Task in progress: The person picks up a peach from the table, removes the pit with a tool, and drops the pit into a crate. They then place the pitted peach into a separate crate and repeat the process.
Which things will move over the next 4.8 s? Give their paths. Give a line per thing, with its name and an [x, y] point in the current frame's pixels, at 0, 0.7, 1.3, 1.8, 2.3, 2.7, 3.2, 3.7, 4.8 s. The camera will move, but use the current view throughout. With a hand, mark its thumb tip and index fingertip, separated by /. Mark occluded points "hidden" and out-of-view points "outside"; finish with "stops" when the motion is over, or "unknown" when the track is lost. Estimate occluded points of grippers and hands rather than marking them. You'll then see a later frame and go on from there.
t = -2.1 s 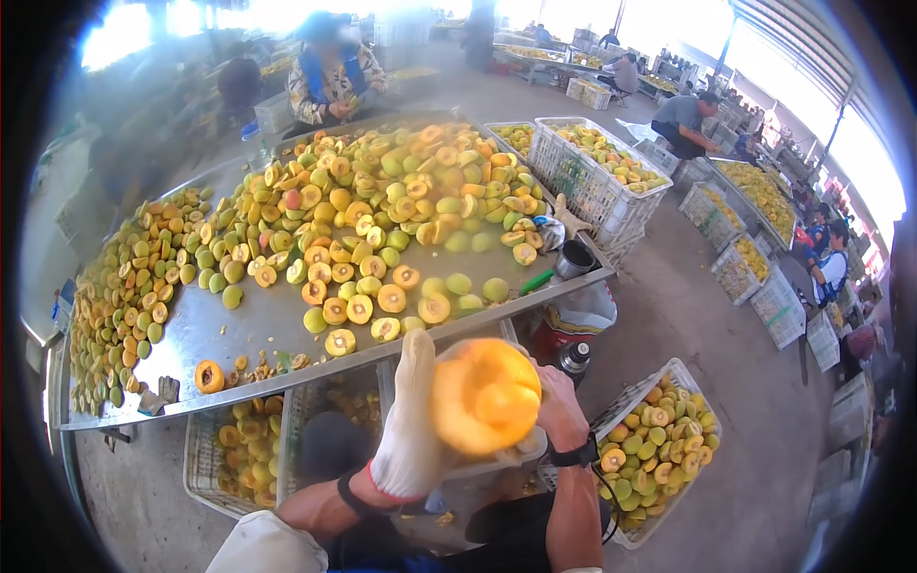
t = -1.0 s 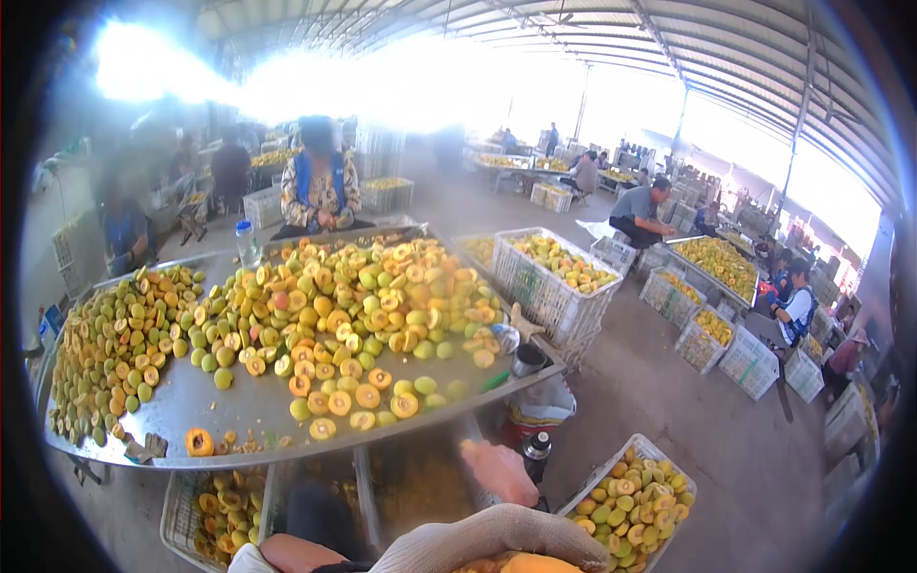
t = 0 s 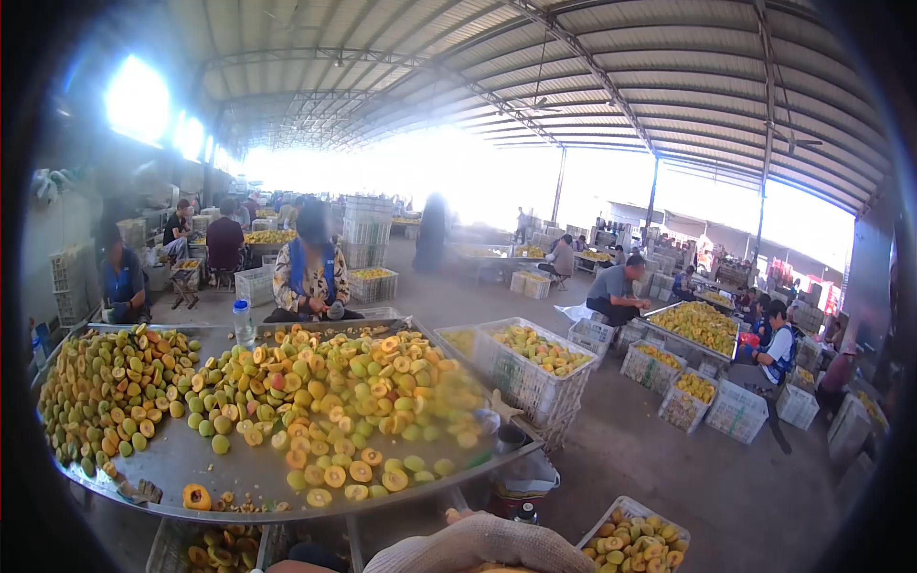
orange peach half: [494, 570] [497, 557] [402, 446] [402, 466] [424, 488] [422, 494] [416, 495] [410, 492] [419, 489]
wooden-handled pitting tool: [453, 516] [460, 509] [467, 504] [449, 494] [444, 496] [445, 495] [452, 492] [433, 498] [434, 500]
left hand: [407, 542]/[596, 528] outside/[588, 546] [376, 435]/[398, 430] [395, 463]/[404, 454] [403, 482]/[421, 479] [397, 471]/[422, 478] [395, 476]/[421, 482] [388, 472]/[413, 475] [401, 481]/[417, 478]
right hand: [448, 519]/[462, 524] [450, 512]/[465, 518] [463, 510]/[478, 517] [433, 497]/[438, 502] [414, 506]/[439, 486] [421, 513]/[437, 485] [430, 505]/[446, 487] [431, 507]/[442, 505] [429, 507]/[441, 513]

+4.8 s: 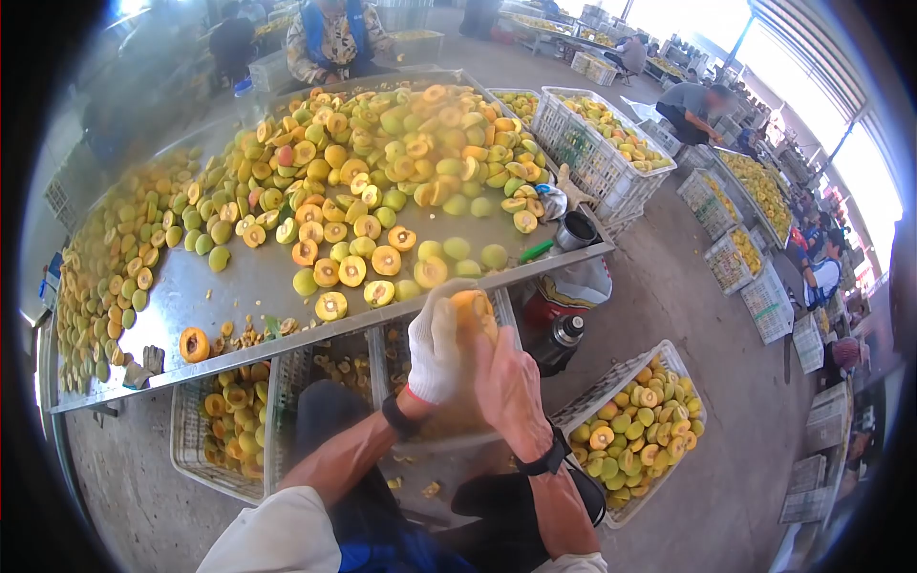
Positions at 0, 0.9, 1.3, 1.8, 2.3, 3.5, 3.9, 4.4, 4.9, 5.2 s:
orange peach half: [471, 314] [479, 320] [486, 327] [487, 326] [475, 323] [450, 322] stops
wooden-handled pitting tool: [489, 328] [489, 340] [499, 358] [504, 359] [495, 364] [513, 347] stops
left hand: [444, 301]/[468, 292] [467, 309]/[483, 301] [473, 309]/[491, 310] [466, 296]/[496, 306] [445, 285]/[483, 296] [418, 285]/[453, 295] [417, 283]/[451, 293] [423, 284]/[464, 296] stops
right hand: [481, 341]/[496, 348] [483, 346]/[493, 362] [493, 345]/[505, 381] [498, 340]/[499, 376] [498, 353]/[503, 392] [507, 354]/[526, 359] stops

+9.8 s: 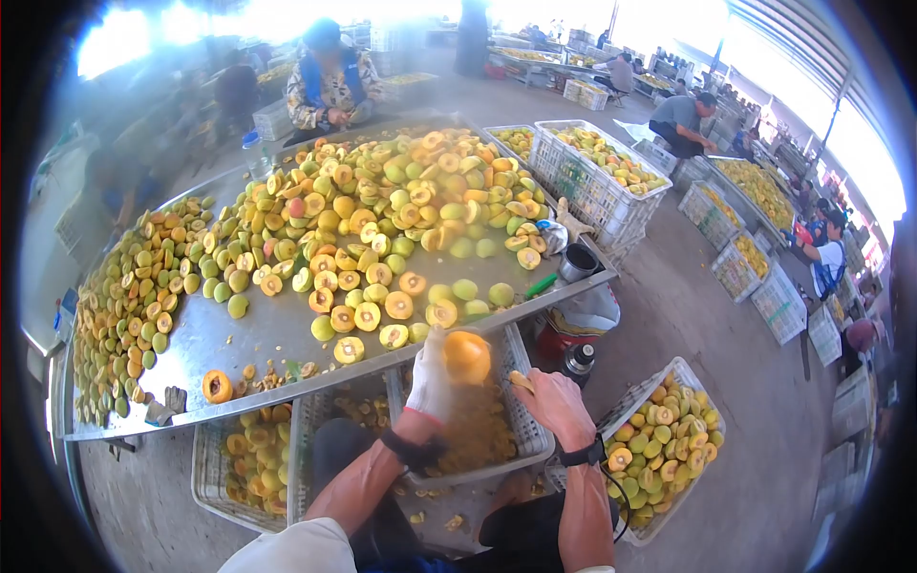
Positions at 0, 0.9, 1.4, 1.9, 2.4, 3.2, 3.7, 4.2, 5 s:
orange peach half: [466, 358] [462, 357] [461, 358] [456, 359] [475, 378] hidden hidden hidden hidden
wooden-handled pitting tool: [520, 381] [536, 353] [435, 444] [530, 488] [567, 389] [567, 393] [559, 396] [557, 398] [562, 389]
right hand: [517, 390]/[534, 391] [539, 375]/[561, 374] [515, 454]/[533, 455] [542, 517]/[577, 491] [562, 392]/[579, 395] [563, 402]/[576, 405] [554, 403]/[567, 403] [551, 407]/[565, 406] [562, 387]/[572, 390]

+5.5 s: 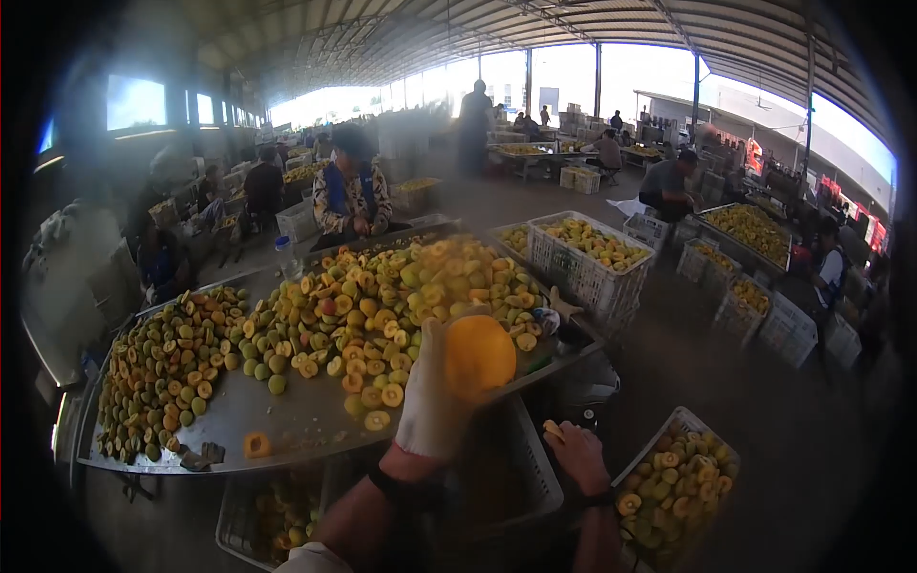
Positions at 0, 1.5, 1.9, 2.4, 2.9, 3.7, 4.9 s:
orange peach half: [479, 357] [463, 402] [464, 398] [470, 400] [470, 401] [470, 401] [458, 400]
wooden-handled pitting tool: [553, 430] [483, 415] [479, 418] [483, 418] [481, 420] [481, 420] [508, 437]
left hand: [436, 338]/[472, 316] [434, 381]/[461, 385] [439, 377]/[469, 383] [443, 381]/[470, 387] [444, 382]/[475, 394] [439, 382]/[479, 394] [426, 382]/[463, 385]
right hand: [548, 440]/[560, 442] [481, 425]/[494, 428] [478, 427]/[487, 432] [479, 424]/[483, 439] [480, 428]/[490, 438] [483, 414]/[480, 439] [504, 439]/[521, 446]

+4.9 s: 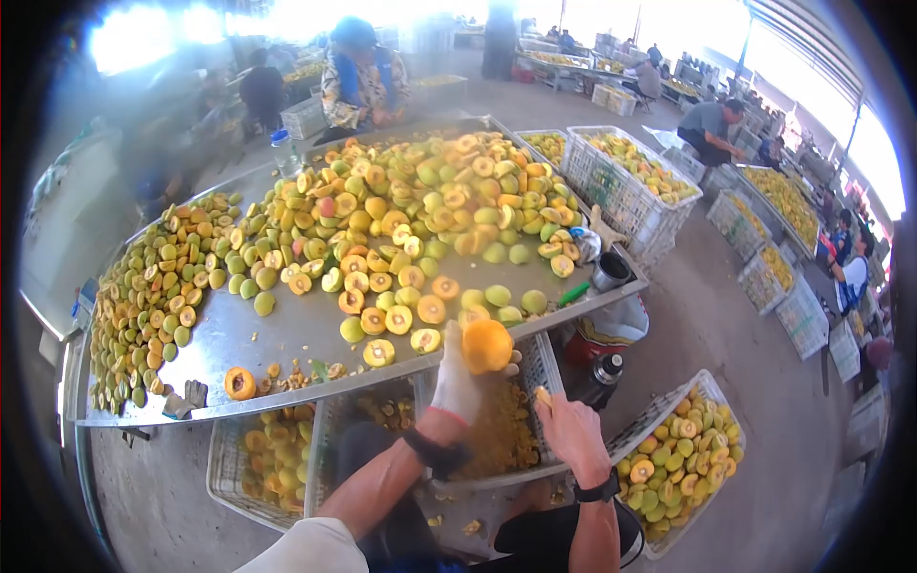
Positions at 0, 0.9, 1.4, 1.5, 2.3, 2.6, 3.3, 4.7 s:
wooden-handled pitting tool: [543, 397] [528, 405] [529, 406] [527, 406] [525, 408] stops
left hand: [447, 319]/[495, 325] [454, 324]/[503, 335] [461, 327]/[510, 340] stops
right hand: [540, 401]/[556, 409] [528, 415]/[545, 419] [527, 416]/[544, 420] [527, 415]/[544, 420] [527, 416]/[544, 420] [524, 417]/[540, 421] stops

